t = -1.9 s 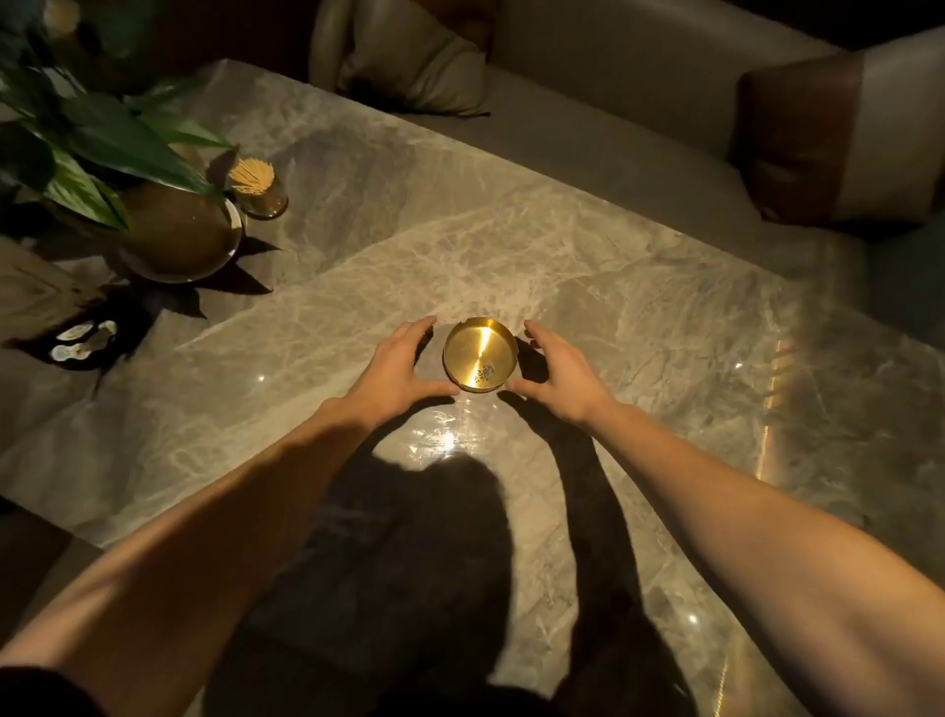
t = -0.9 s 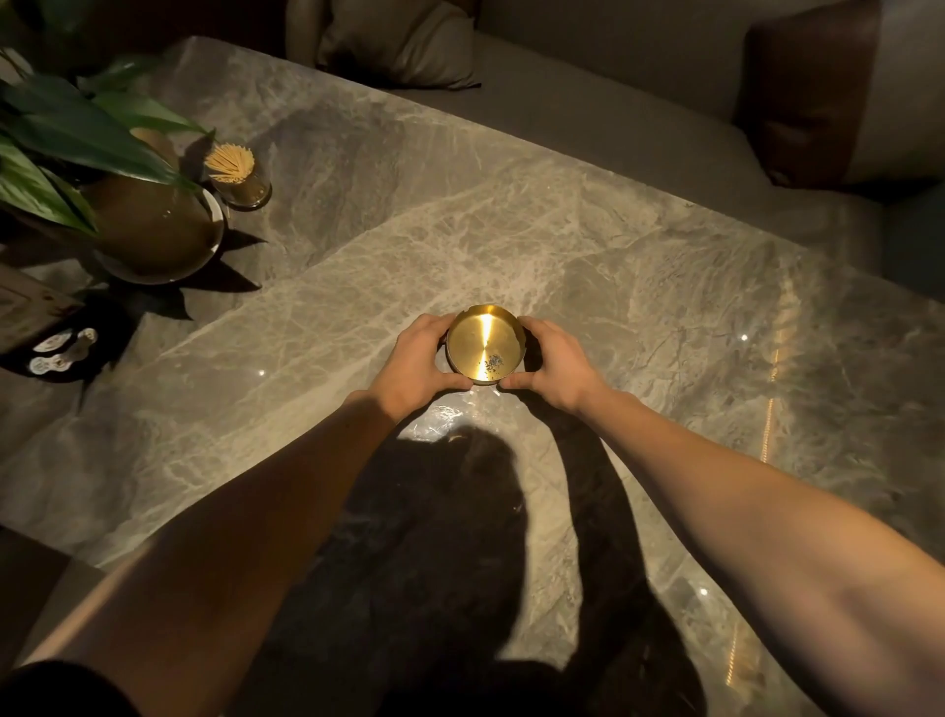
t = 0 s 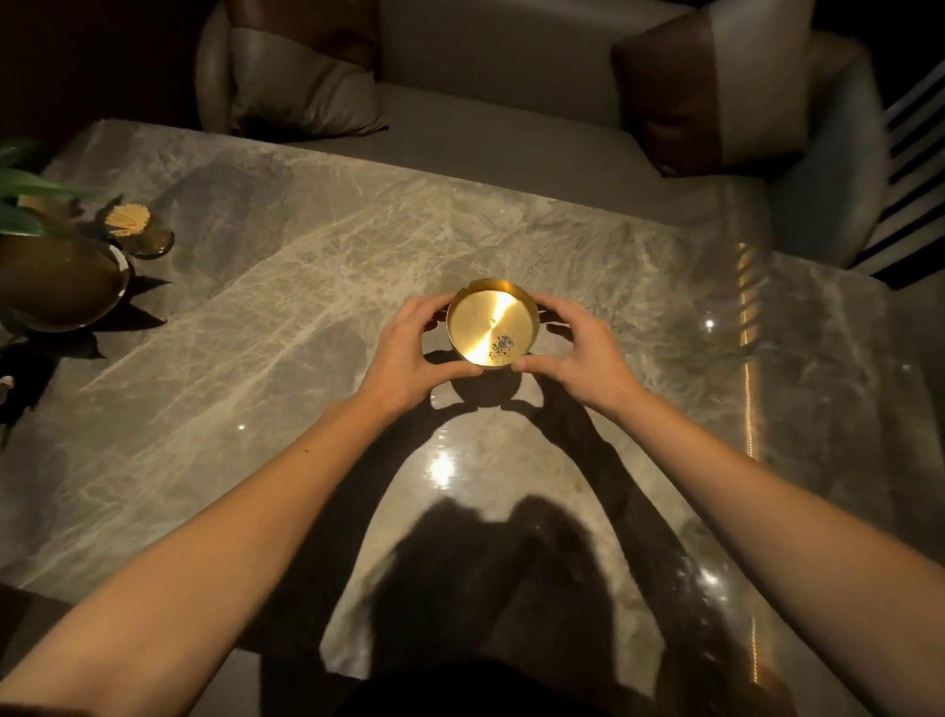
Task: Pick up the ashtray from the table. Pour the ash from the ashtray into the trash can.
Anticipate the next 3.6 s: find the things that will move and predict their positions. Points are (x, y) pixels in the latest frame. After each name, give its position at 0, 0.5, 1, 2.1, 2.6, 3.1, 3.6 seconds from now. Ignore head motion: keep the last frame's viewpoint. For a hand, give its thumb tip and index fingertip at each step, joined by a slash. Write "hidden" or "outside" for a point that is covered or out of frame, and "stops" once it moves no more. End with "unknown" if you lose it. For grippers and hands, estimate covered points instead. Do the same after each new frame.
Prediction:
round gold metal ashtray: (492, 324) (735, 374) (776, 394) outside outside outside outside
left hand: (488, 375)/(465, 301) (724, 433)/(692, 338) (779, 463)/(723, 358) outside outside outside outside
right hand: (515, 370)/(533, 301) (753, 429)/(780, 343) (811, 449)/(817, 373) outside outside outside outside

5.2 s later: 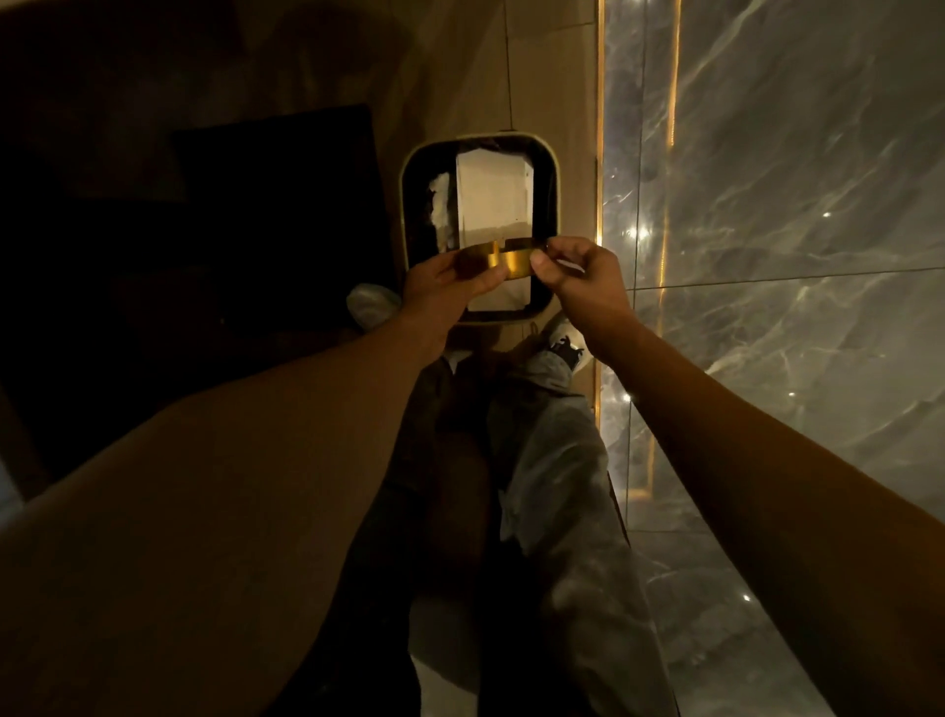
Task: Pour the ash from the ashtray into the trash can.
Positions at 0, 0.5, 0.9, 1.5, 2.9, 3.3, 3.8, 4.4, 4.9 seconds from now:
left hand: (502, 275)/(486, 260) (491, 246)/(480, 249) (475, 240)/(471, 252) (483, 279)/(464, 234) (512, 298)/(483, 216) (526, 293)/(489, 217) (524, 286)/(485, 225) stops
right hand: (535, 258)/(541, 250) (519, 256)/(525, 246) (517, 266)/(518, 246) (518, 263)/(517, 240) (519, 249)/(518, 232) (520, 247)/(516, 200) (510, 257)/(501, 207) (508, 262)/(502, 213) (508, 267)/(500, 216)

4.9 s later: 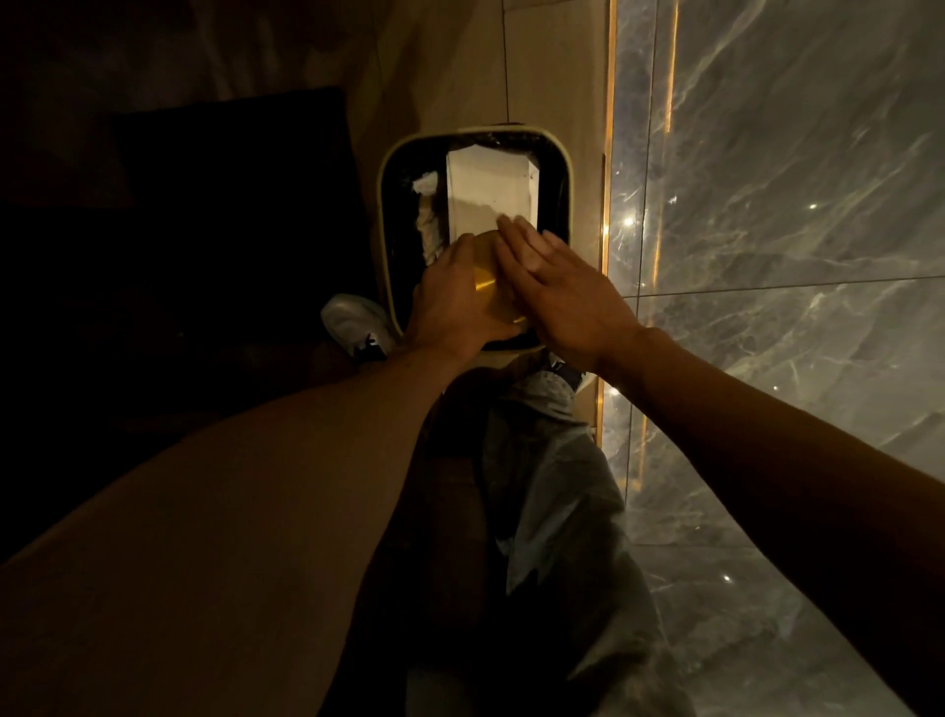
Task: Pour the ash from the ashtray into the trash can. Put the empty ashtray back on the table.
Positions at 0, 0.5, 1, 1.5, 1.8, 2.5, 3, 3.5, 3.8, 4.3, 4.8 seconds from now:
round gold metal ashtray: (490, 281) (484, 278) (503, 303) (522, 341) (540, 331) hidden hidden hidden hidden hidden hidden
left hand: (534, 323)/(485, 245) (522, 320)/(469, 239) (527, 348)/(470, 278) (532, 322)/(518, 336) (502, 302)/(512, 308) unknown
right hand: (511, 293)/(502, 231) (508, 295)/(500, 232) (540, 314)/(533, 271) (571, 316)/(551, 303) (603, 322)/(577, 302) unknown

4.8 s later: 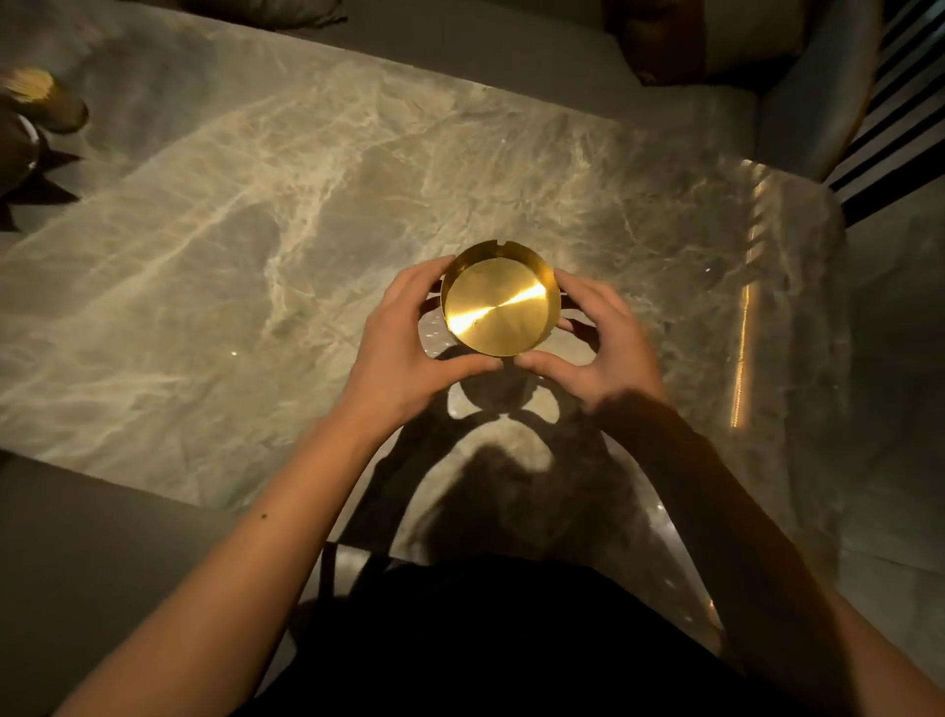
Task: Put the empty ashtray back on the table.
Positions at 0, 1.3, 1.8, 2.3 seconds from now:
round gold metal ashtray: (501, 299) outside outside outside
left hand: (503, 364)/(460, 259) outside outside outside
right hand: (515, 361)/(547, 274) outside outside outside

